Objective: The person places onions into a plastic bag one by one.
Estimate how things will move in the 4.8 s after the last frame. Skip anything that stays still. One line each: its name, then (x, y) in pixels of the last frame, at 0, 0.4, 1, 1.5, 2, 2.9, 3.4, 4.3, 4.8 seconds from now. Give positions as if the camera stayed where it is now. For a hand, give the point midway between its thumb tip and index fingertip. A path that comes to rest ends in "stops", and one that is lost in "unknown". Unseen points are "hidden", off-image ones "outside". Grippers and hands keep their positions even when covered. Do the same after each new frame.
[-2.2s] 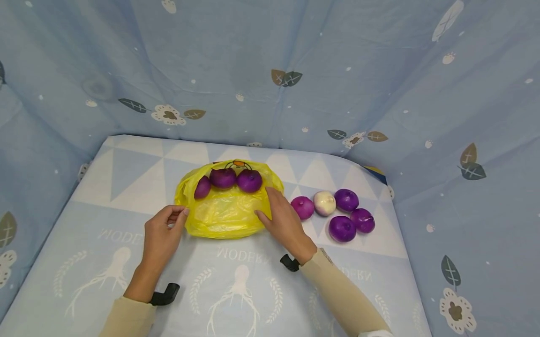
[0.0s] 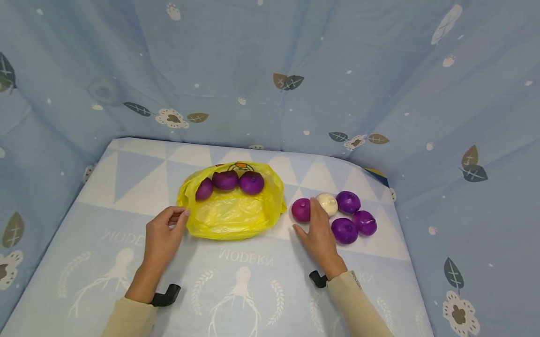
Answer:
magenta onion: (301, 210) (300, 209) (300, 210) (300, 212) (299, 212) (296, 210) (292, 207) (272, 205) (253, 206)
right hand: (301, 212) (300, 212) (301, 211) (300, 212) (300, 214) (297, 213) (292, 210) (271, 208) (252, 208)

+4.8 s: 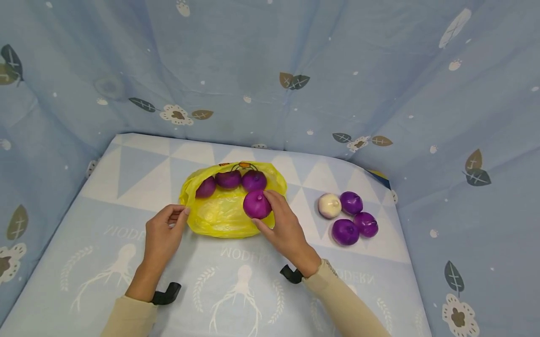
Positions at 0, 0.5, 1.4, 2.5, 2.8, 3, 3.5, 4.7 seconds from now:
magenta onion: (257, 204) (238, 202) (220, 201) (216, 200) (216, 201) stops
right hand: (256, 207) (237, 205) (218, 202) (214, 201) (214, 202) (215, 202) (216, 202) (277, 217)

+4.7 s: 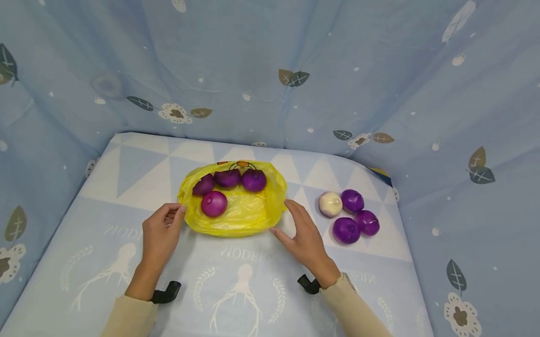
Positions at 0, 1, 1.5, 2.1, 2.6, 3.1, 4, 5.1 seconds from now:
large purple onion: (346, 230) (346, 230) (346, 230) (346, 232) (343, 230) (341, 230) (340, 228) (314, 216)
right hand: (277, 216) (350, 215) (354, 222) (350, 226) (342, 232) (341, 232) (339, 231) (314, 219)

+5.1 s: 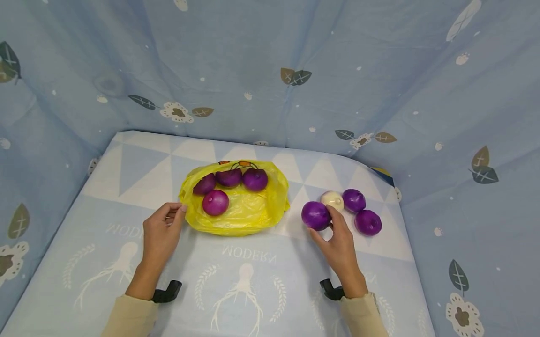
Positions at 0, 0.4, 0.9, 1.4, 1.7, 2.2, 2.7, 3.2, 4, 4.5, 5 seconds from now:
large purple onion: (316, 215) (295, 210) (274, 203) (254, 197) (247, 195) (240, 195) stops
right hand: (316, 219) (295, 214) (274, 206) (254, 198) (246, 196) (238, 197) (237, 199) (234, 199) (240, 200) (249, 201) (268, 214)

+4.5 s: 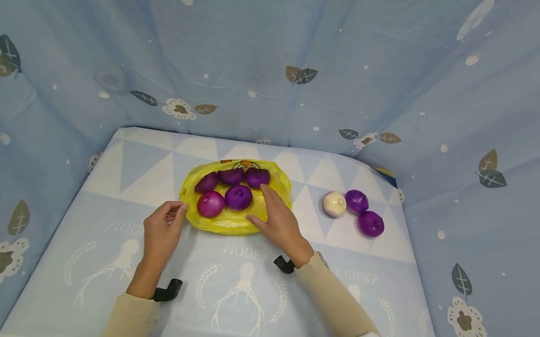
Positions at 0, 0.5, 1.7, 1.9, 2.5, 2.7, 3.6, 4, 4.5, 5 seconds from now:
right hand: (252, 201) (271, 215) (323, 225) (330, 225) (354, 221) (360, 220) (369, 222) stops

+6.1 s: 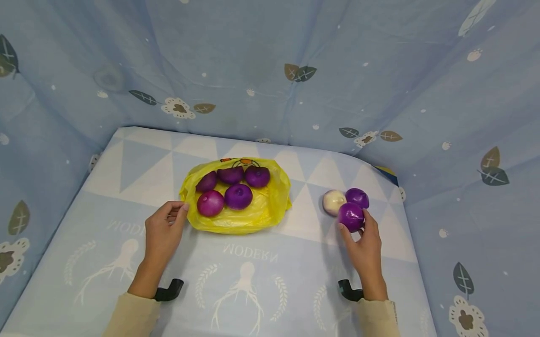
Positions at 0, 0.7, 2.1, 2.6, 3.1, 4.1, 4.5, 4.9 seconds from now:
purple onion with split skin: (351, 216) (329, 214) (268, 193) (262, 192) (261, 194) (262, 200) stops
right hand: (350, 218) (328, 216) (266, 194) (260, 192) (259, 195) (264, 198) (282, 198) (304, 197)

